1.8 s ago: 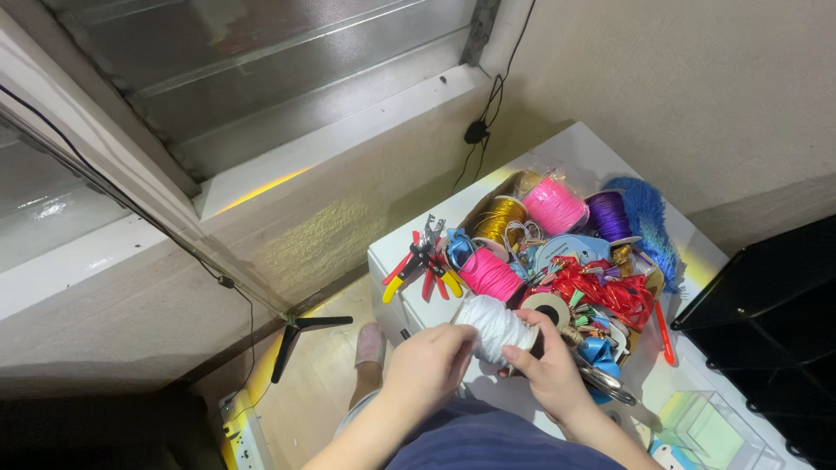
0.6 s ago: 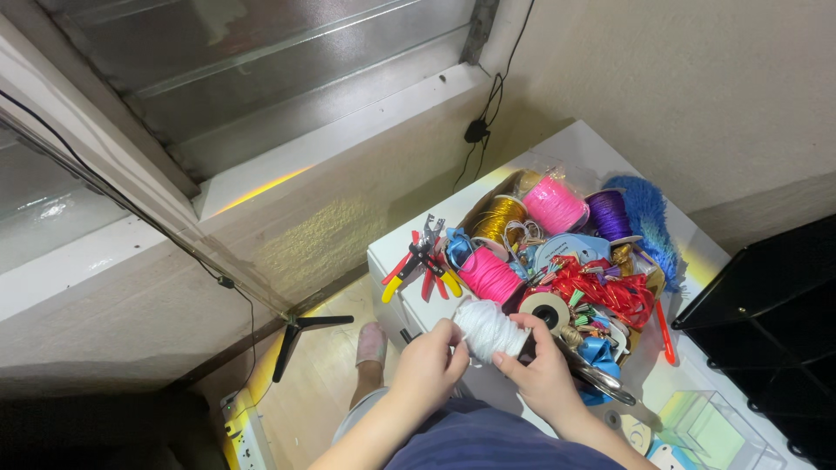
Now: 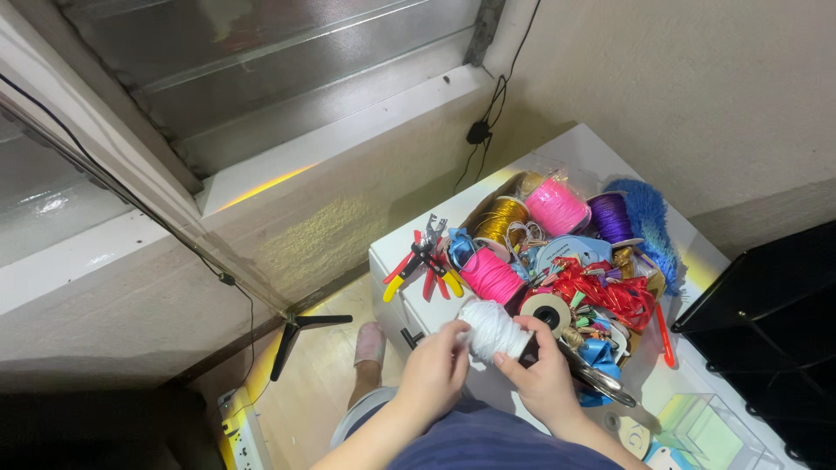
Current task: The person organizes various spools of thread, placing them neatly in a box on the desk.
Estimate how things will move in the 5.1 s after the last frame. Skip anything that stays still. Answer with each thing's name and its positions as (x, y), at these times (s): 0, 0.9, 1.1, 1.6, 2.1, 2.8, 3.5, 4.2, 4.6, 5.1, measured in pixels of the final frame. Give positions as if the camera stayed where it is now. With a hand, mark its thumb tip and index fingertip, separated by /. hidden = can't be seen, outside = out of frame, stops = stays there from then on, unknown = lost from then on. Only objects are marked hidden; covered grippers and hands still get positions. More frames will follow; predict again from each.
white cord spool: (494, 333) (494, 333) (495, 331) (508, 316) (528, 304) (526, 313) (477, 394) (479, 353) (477, 352) (494, 351)
left hand: (467, 350)/(468, 331) (462, 345)/(467, 343) (470, 345)/(466, 342) (488, 362)/(481, 362) (493, 381)/(482, 387) (485, 380)/(487, 391) (471, 363)/(474, 374) (446, 341)/(449, 340) (446, 369)/(439, 332) (460, 343)/(466, 350)
right hand: (498, 357)/(514, 324) (498, 361)/(514, 326) (498, 357)/(515, 324) (512, 341)/(535, 311) (533, 325)/(557, 302) (554, 321)/(531, 290) (506, 414)/(490, 368) (478, 373)/(475, 319) (475, 376)/(475, 322) (500, 374)/(501, 330)

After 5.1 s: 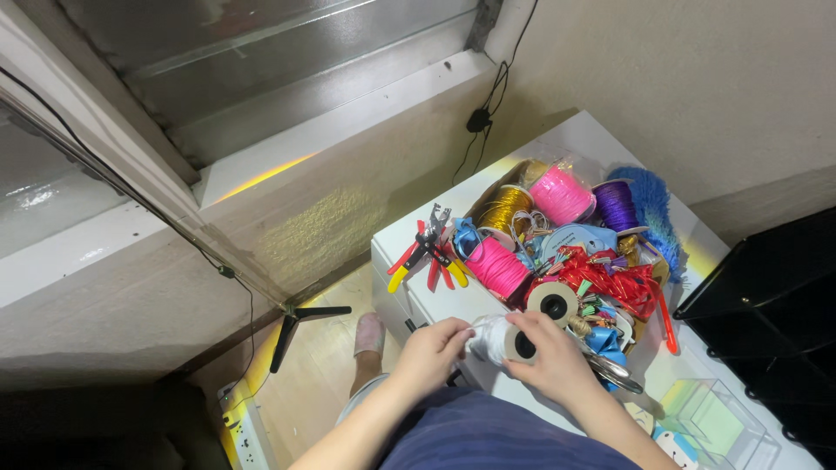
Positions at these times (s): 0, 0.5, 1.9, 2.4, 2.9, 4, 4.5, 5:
white cord spool: (502, 339) (477, 371) (504, 329) (506, 343) (515, 321) (500, 341) (494, 346) (493, 347)
left hand: (468, 332)/(473, 338) (435, 267)/(447, 265) (472, 323)/(472, 301) (487, 343)/(503, 344) (471, 349)/(472, 352) (474, 342)/(472, 337) (464, 340)/(460, 349) (469, 345)/(459, 340)
right hand: (507, 363)/(508, 319) (502, 398)/(502, 370) (518, 352)/(532, 321) (541, 340)/(500, 341) (534, 337)/(547, 317) (502, 363)/(521, 333) (497, 365)/(514, 334) (493, 367)/(513, 332)

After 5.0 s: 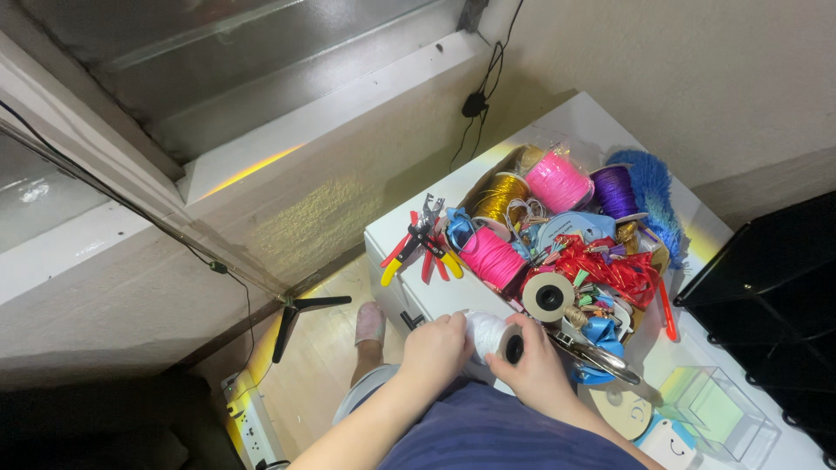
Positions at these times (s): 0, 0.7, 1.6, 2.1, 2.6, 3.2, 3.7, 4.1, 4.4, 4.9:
white cord spool: (490, 338) (491, 335) (485, 337) (485, 334) (485, 335) (486, 345) (490, 346) (506, 346) (509, 344) (513, 345)
left hand: (466, 337)/(456, 332) (467, 329)/(459, 321) (457, 324)/(455, 323) (457, 318)/(467, 314) (460, 311)/(466, 309) (471, 336)/(482, 318) (470, 327)/(468, 313) (467, 302)/(471, 269) (479, 291)/(484, 257) (493, 302)/(492, 266)
right hand: (491, 359)/(510, 323) (491, 359)/(510, 326) (488, 360)/(503, 328) (491, 356)/(510, 322) (489, 357)/(508, 322) (489, 362)/(499, 324) (493, 362)/(502, 318) (496, 362)/(506, 311) (502, 348)/(511, 310) (521, 313)/(546, 268)

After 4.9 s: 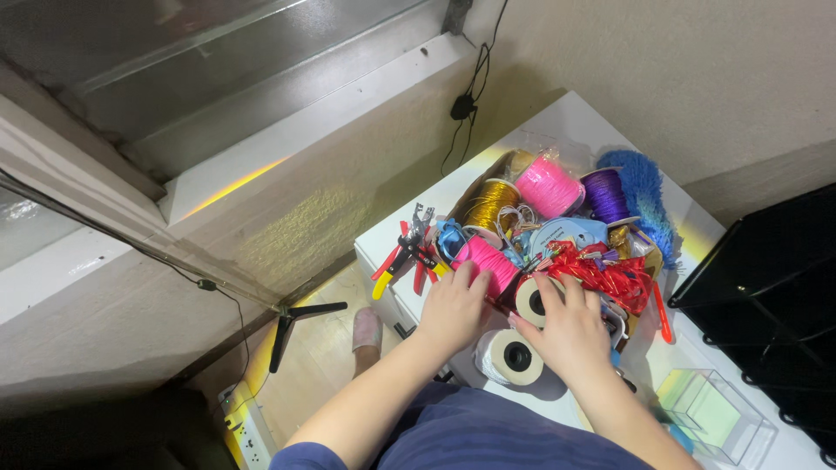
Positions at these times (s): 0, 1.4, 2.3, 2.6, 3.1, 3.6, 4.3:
white cord spool: (508, 356) (508, 356) (514, 354) (511, 352) (470, 320) (450, 306) (452, 306)
red cord spool: (534, 300) (527, 317) (556, 316) (571, 368) (536, 379) (495, 355) (584, 340)
left hand: (487, 310)/(486, 274) (509, 312)/(488, 266) (518, 388)/(517, 328) (520, 375)/(514, 339) (454, 309)/(459, 304) (445, 307)/(439, 292) (506, 366)/(569, 326)
right hand: (517, 321)/(540, 274) (545, 348)/(553, 292) (577, 346)/(598, 296) (603, 379)/(598, 324) (534, 405)/(540, 340) (495, 389)/(486, 336) (657, 353)/(595, 308)

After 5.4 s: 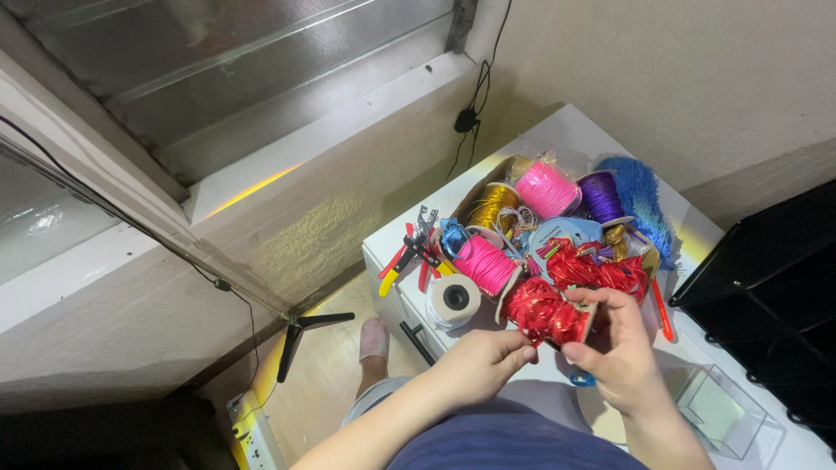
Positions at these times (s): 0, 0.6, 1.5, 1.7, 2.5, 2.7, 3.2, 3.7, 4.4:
red cord spool: (546, 313) (505, 350) (494, 334) stops
hot pink cord spool: (486, 266) (486, 266) (483, 262) (487, 265) (497, 271) (521, 263) (544, 281) (544, 306) (520, 369)
left hand: (533, 352)/(530, 365) (494, 353)/(490, 351) (469, 327)/(476, 320) (469, 327)/(477, 322) (459, 319)/(466, 309) (462, 305)/(465, 284) (532, 333)/(489, 247) (514, 319)/(514, 271) (511, 346)/(522, 325)
right hand: (566, 347)/(586, 298) (496, 375)/(497, 322) (485, 289)/(498, 259) (485, 297)/(513, 273) (501, 287)/(528, 276) (533, 273)/(554, 253) (597, 275)/(543, 277) (585, 303)/(530, 310) (552, 340)/(500, 340)

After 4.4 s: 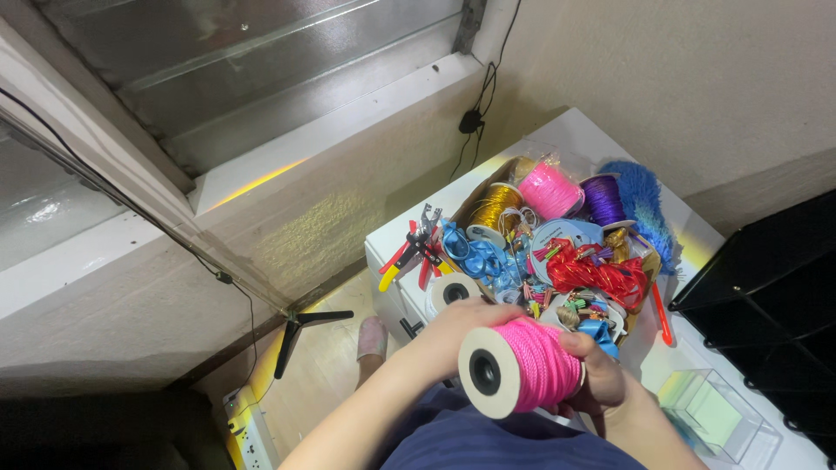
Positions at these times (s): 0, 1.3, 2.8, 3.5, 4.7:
plastic-wrapped pink spool: (550, 191) (550, 191) (543, 185) (551, 185) (437, 381)
left hand: (514, 344)/(525, 324) (510, 388)/(491, 378) (470, 352)/(483, 335) (467, 355)/(481, 339) (406, 346)/(438, 354)
right hand: (555, 338)/(503, 338) (514, 405)/(507, 341) (534, 201)/(554, 172) (548, 210)/(581, 184) (428, 446)/(440, 362)

